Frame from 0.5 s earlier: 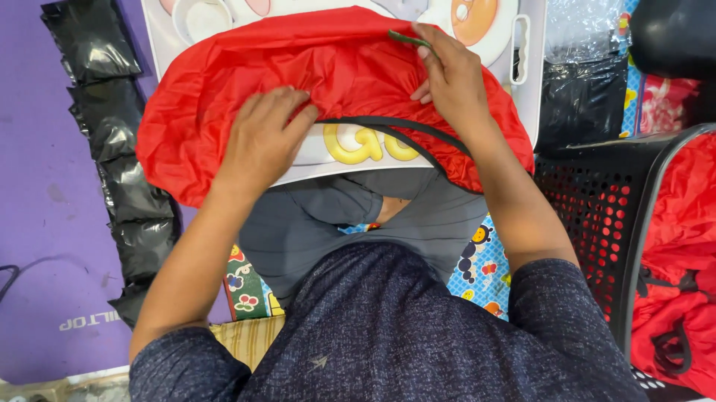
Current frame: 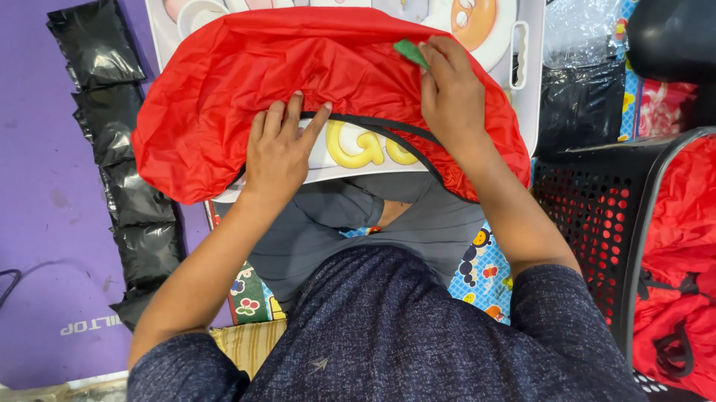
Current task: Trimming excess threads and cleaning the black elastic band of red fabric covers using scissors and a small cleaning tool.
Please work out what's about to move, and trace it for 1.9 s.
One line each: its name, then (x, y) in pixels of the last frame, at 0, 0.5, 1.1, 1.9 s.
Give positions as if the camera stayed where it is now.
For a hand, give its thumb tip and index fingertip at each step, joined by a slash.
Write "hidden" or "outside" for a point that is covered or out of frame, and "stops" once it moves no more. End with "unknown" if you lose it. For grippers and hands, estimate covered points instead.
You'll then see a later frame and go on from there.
red fabric cover with black elastic band: (330, 69) (328, 65) (308, 75) (304, 75)
small green cleaning pad: (411, 53) (386, 6) (368, 38) hidden
left hand: (305, 130)/(321, 100) (305, 123)/(316, 101) (275, 138)/(274, 134) (262, 133)/(275, 126)
right hand: (426, 73)/(417, 47) (346, 43)/(344, 29) (374, 52)/(362, 32) (321, 48)/(309, 44)

